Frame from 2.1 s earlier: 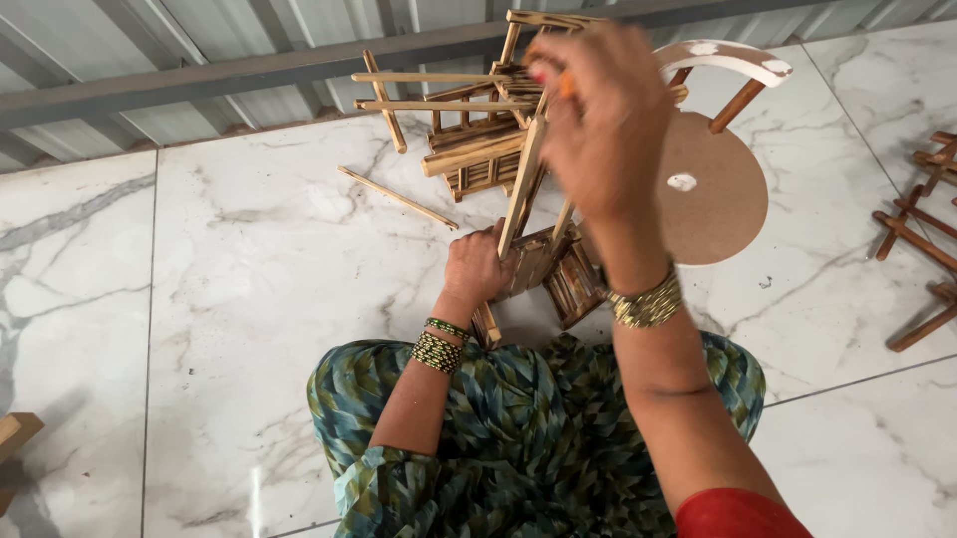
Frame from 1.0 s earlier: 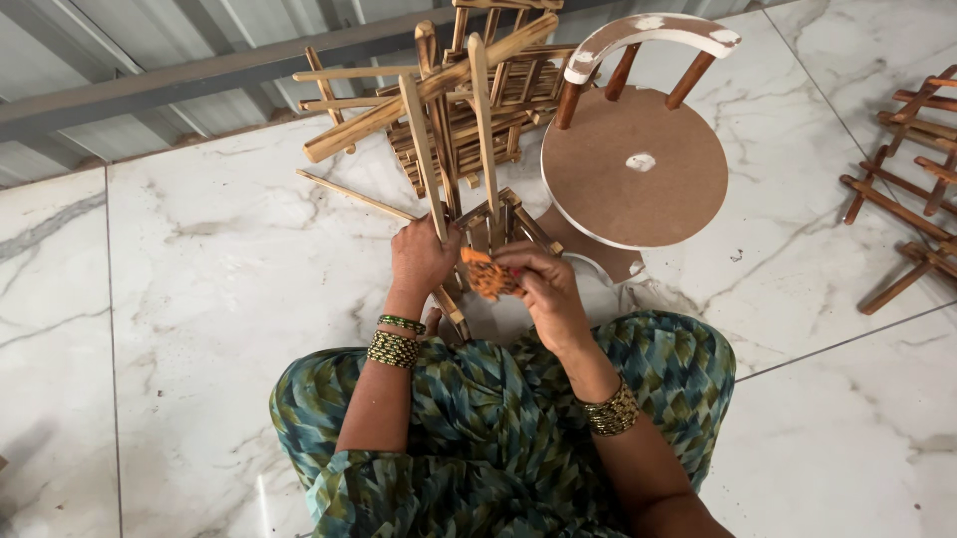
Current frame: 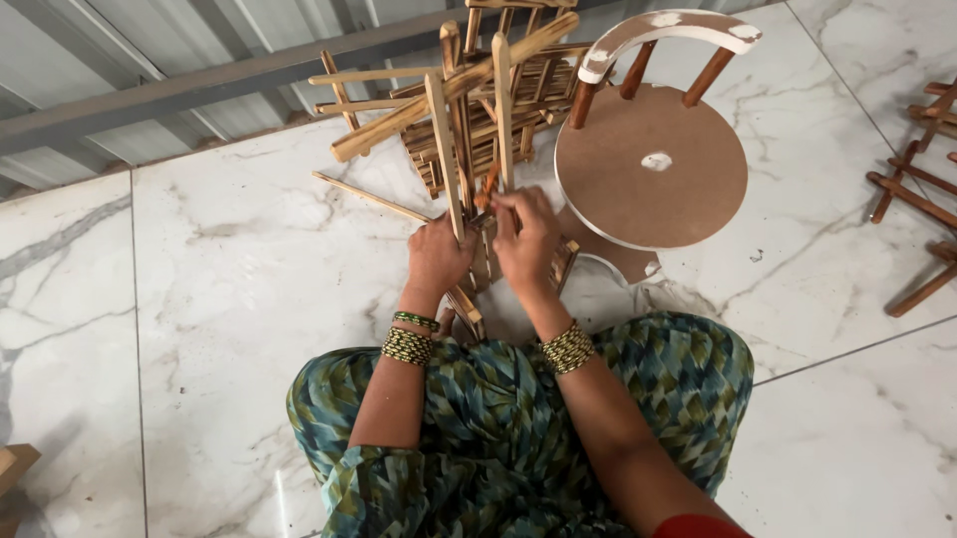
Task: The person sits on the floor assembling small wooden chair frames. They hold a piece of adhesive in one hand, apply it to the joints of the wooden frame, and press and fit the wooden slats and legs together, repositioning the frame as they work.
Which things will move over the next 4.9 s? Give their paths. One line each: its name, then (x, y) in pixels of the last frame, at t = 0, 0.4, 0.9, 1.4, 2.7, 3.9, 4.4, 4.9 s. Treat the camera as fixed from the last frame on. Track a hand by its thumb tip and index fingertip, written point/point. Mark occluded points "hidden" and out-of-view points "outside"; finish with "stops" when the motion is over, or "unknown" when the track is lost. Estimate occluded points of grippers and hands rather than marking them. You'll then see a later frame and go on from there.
orange rag: (487, 187) (509, 230) (508, 223) (477, 235) (468, 223) (518, 241) (476, 256) (707, 248)
wooden model cart with wide slats: (478, 236) (458, 233) (464, 237) (474, 243) (459, 227) (442, 238) (439, 228) (491, 166)
left hand: (471, 229)/(461, 220) (442, 214)/(427, 205) (429, 212)/(426, 191) (444, 209)/(452, 194) (414, 204)/(423, 190) (382, 208)/(408, 196) (365, 212)/(397, 193) (359, 182)/(404, 164)
right hand: (501, 205)/(498, 197) (512, 250)/(499, 239) (498, 242)/(492, 234) (492, 245)/(489, 235) (478, 240)/(475, 232) (528, 243)/(525, 236) (483, 265)/(482, 255) (703, 259)/(703, 262)

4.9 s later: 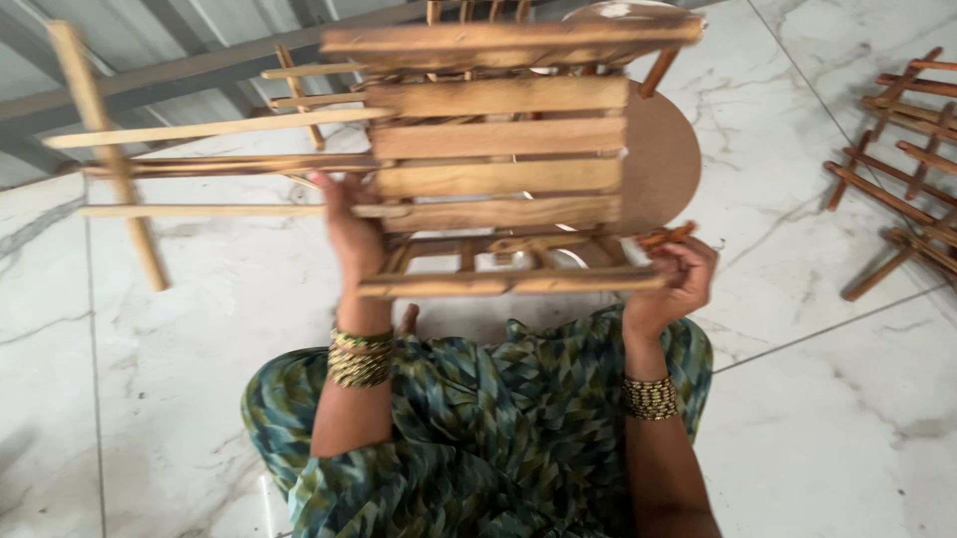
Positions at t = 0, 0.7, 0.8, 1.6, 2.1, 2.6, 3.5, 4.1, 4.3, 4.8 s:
orange rag: (667, 238) (612, 228) (609, 216) (614, 216) (611, 233) (615, 234) (612, 235) (571, 222) (535, 108) (519, 218)
wooden model cart with wide slats: (449, 158) (598, 134) (607, 134) (612, 125) stops
wooden model cart with narrow dark slats: (449, 74) (449, 74) (449, 74) (449, 74) (449, 74) (454, 73) outside outside outside (403, 70)
left hand: (319, 178)/(366, 159) (508, 147)/(549, 149) (536, 148)/(581, 163) (282, 88)/(312, 111) (338, 77)/(358, 104) (364, 96)/(388, 102) (307, 79)/(341, 61) (162, 72)/(205, 39) (174, 88)/(215, 62) (109, 95)/(207, 91)
right hand: (663, 248)/(663, 251) (615, 237)/(615, 237) (611, 228)/(611, 227) (617, 227)/(619, 222) (617, 236)/(619, 235) (617, 239)/(621, 236) (614, 239)/(616, 236) (586, 229)/(581, 204) (546, 139)/(540, 103) (493, 227)/(533, 182)

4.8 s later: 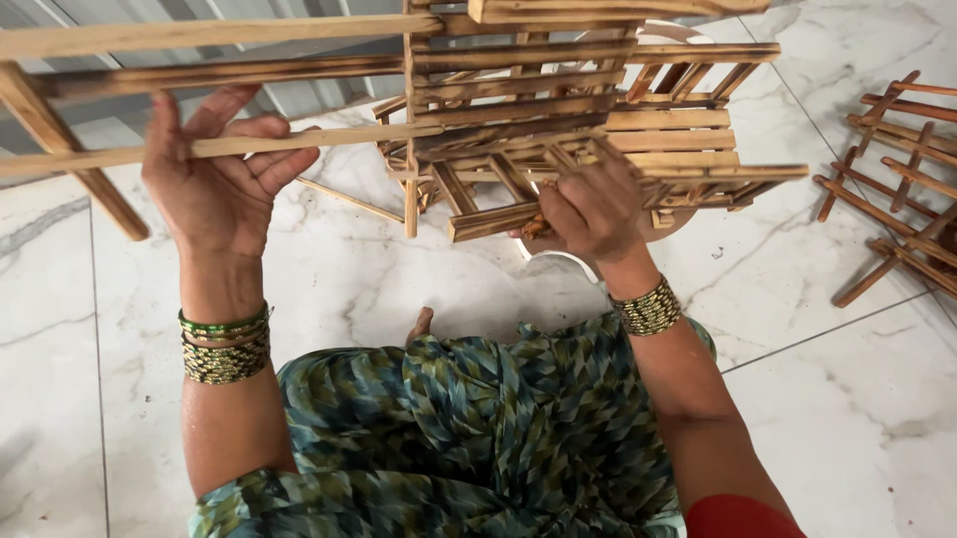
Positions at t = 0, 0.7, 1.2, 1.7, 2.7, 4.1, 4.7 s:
orange rag: (537, 224) (562, 231) (574, 235) (561, 201) (546, 195) (463, 205) (467, 202)
wooden model cart with wide slats: (658, 140) (658, 140) (658, 140) (622, 104) stops
wooden model cart with narrow dark slats: (478, 87) (376, 202) (384, 225) (406, 196) (403, 218) (416, 263) (415, 261)
small round-seat chair: (628, 167) (628, 167) (622, 166) (619, 134) (609, 134) stops
left hand: (147, 99)/(240, 96) (338, 222)/(313, 173) (344, 246)/(328, 212) (368, 202)/(359, 172) (376, 253)/(360, 201) (398, 275)/(395, 241) (391, 272)/(393, 232)
right hand: (512, 233)/(551, 190) (469, 323)/(478, 284) (585, 226)/(583, 217) (574, 193)/(574, 188) (543, 192)/(532, 154) (478, 212)/(466, 210) (494, 218)/(476, 211)

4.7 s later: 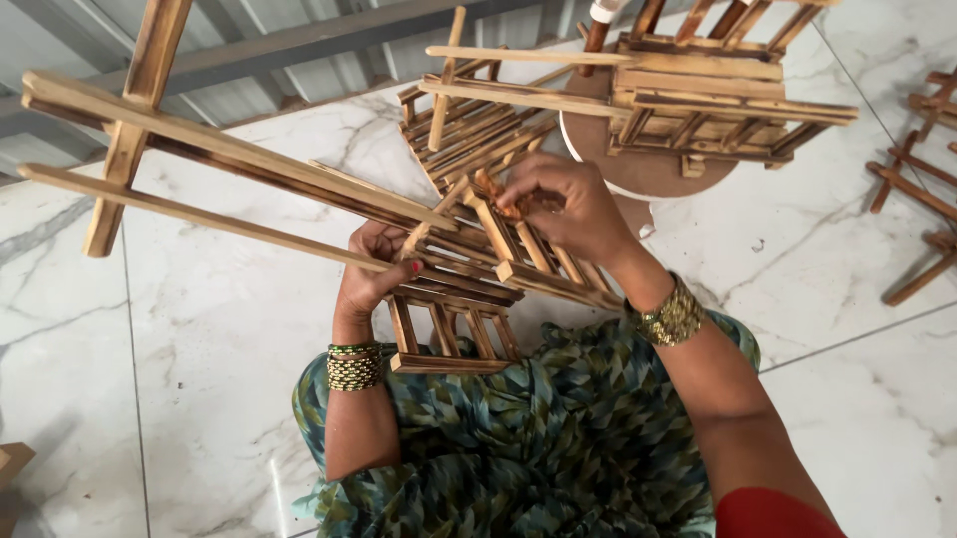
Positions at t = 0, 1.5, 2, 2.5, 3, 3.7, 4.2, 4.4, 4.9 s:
orange rag: (496, 194) (537, 153) (498, 136) (510, 197) (459, 181) (425, 123) (336, 102) (358, 94) (412, 75)
wooden model cart with narrow dark slats: (441, 254) (433, 213) (433, 216) (446, 222) (452, 233) (461, 250) (481, 263) (468, 263) (488, 256)
left hand: (416, 264)/(418, 223) (393, 229)/(376, 189) (402, 236)/(387, 195) (415, 235)/(402, 195) (436, 243)/(424, 200) (452, 250)/(445, 204) (466, 253)/(467, 239) (457, 247)/(450, 219) (471, 254)/(465, 214)
right hand: (525, 211)/(506, 204) (539, 182)/(538, 162) (503, 176)/(499, 160) (516, 213)/(502, 198) (467, 210)/(455, 196) (422, 172)/(408, 158) (349, 145)/(330, 129) (411, 211)/(405, 202) (427, 118)/(420, 103)

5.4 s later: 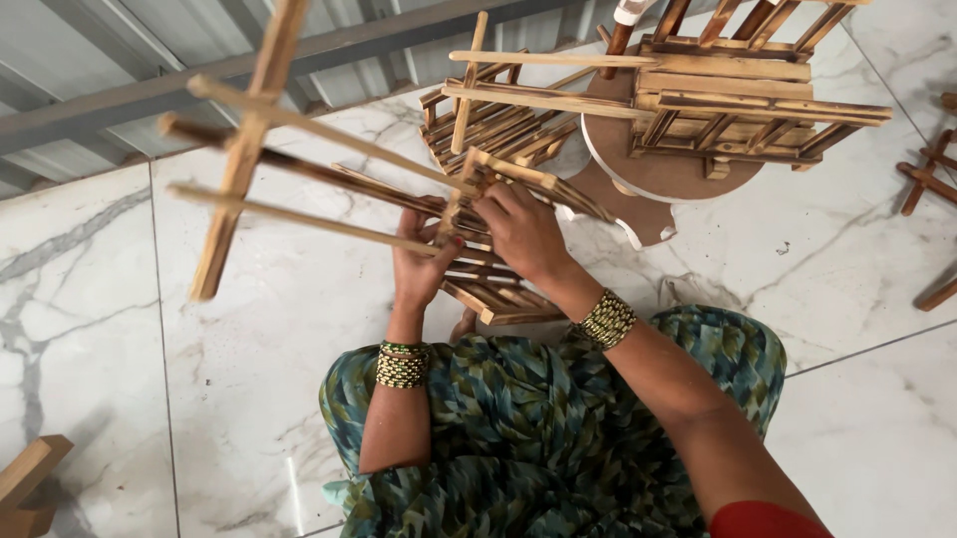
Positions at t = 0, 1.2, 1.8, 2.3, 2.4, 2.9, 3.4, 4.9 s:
orange rag: (481, 182) (560, 204) (467, 214) (503, 208) (485, 201) (505, 205) (523, 209) (529, 198)
wooden model cart with narrow dark slats: (476, 236) (463, 219) (480, 243) (469, 234) (477, 237) (471, 227) (490, 244) (467, 231)
left hand: (458, 242)/(440, 201) (426, 235)/(407, 196) (472, 251)/(458, 212) (448, 236)/(431, 197) (453, 240)/(439, 201) (446, 243)/(428, 199) (460, 251)/(451, 208) (431, 242)/(414, 198)
right hand: (491, 216)/(478, 206) (559, 231)/(556, 228) (479, 242)/(469, 229) (499, 235)/(488, 226) (482, 239)/(469, 228) (534, 218)/(521, 204) (531, 233)/(525, 224) (534, 219)/(525, 184)

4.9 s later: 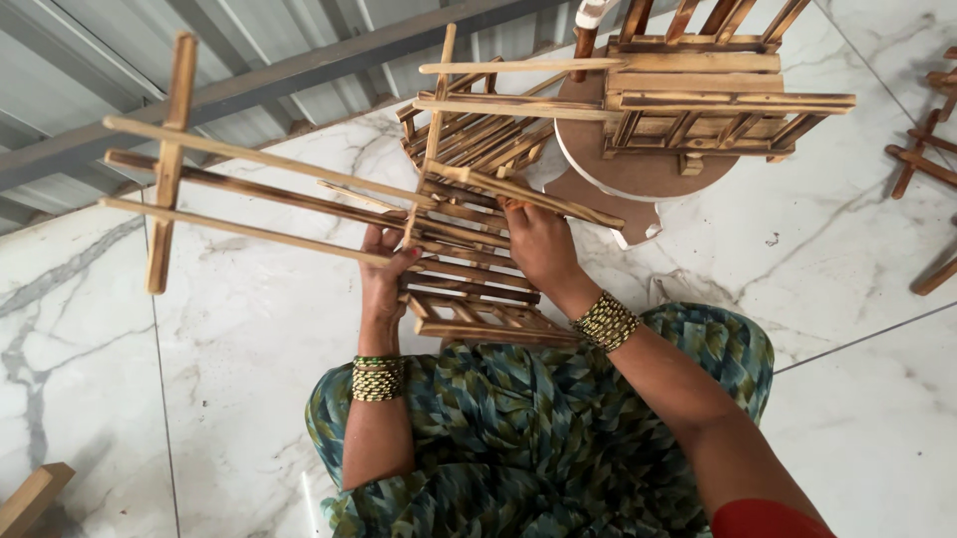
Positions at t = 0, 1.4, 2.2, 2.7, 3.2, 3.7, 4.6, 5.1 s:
orange rag: (511, 203) (525, 246) (528, 231) (487, 234) (486, 238) (485, 243) (443, 229) hidden
wooden model cart with narrow dark slats: (452, 239) (444, 229) (450, 232) (460, 243) (443, 221) (457, 239) (478, 260) (495, 271)
left hand: (417, 252)/(398, 210) (381, 229)/(393, 202) (380, 232)/(398, 203) (404, 233)/(423, 207) (361, 233)/(376, 203) (405, 231)/(421, 208) (441, 238)/(456, 218) (483, 254)/(474, 230)
right hand: (518, 223)/(506, 190) (536, 264)/(526, 256) (537, 253)/(529, 246) (498, 245)/(483, 231) (582, 255)/(553, 232) (482, 249)/(481, 222) (452, 229)/(438, 218) (353, 168)/(339, 143)

